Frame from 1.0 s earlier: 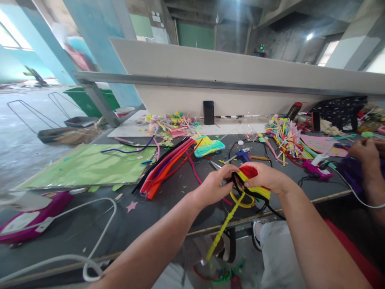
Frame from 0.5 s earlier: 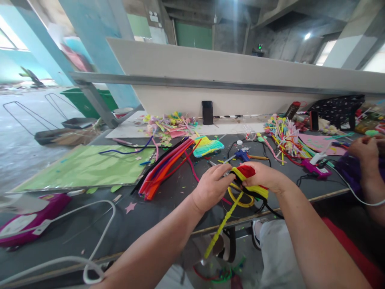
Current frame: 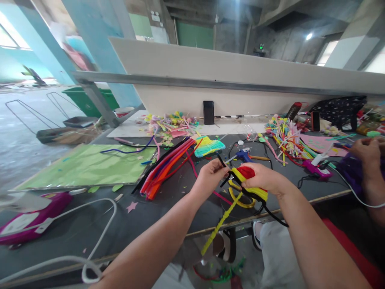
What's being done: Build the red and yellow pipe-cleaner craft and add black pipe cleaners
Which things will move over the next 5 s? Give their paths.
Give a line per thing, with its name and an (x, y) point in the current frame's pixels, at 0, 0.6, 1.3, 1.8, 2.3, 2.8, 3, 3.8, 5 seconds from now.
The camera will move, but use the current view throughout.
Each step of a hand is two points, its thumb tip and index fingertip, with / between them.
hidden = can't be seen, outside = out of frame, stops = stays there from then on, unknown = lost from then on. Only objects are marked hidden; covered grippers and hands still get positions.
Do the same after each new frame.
red and yellow pipe-cleaner umbrella with black trim: (245, 178) (246, 179) (224, 154) (229, 158) (232, 156) (231, 159) (228, 157) (229, 153) (249, 190)
left hand: (230, 169)/(228, 171) (238, 180)/(232, 164) (215, 157)/(211, 154) (225, 162)/(225, 161) (216, 156)/(224, 157) (225, 164)/(226, 165) (221, 161)/(222, 161) (220, 160)/(222, 156) (239, 183)/(237, 180)
right hand: (243, 187)/(237, 176) (242, 187)/(238, 175) (246, 173)/(239, 160) (242, 159)/(240, 158) (245, 158)/(247, 157) (242, 162)/(246, 154) (254, 154)/(257, 147) (233, 166)/(239, 162) (240, 183)/(236, 179)

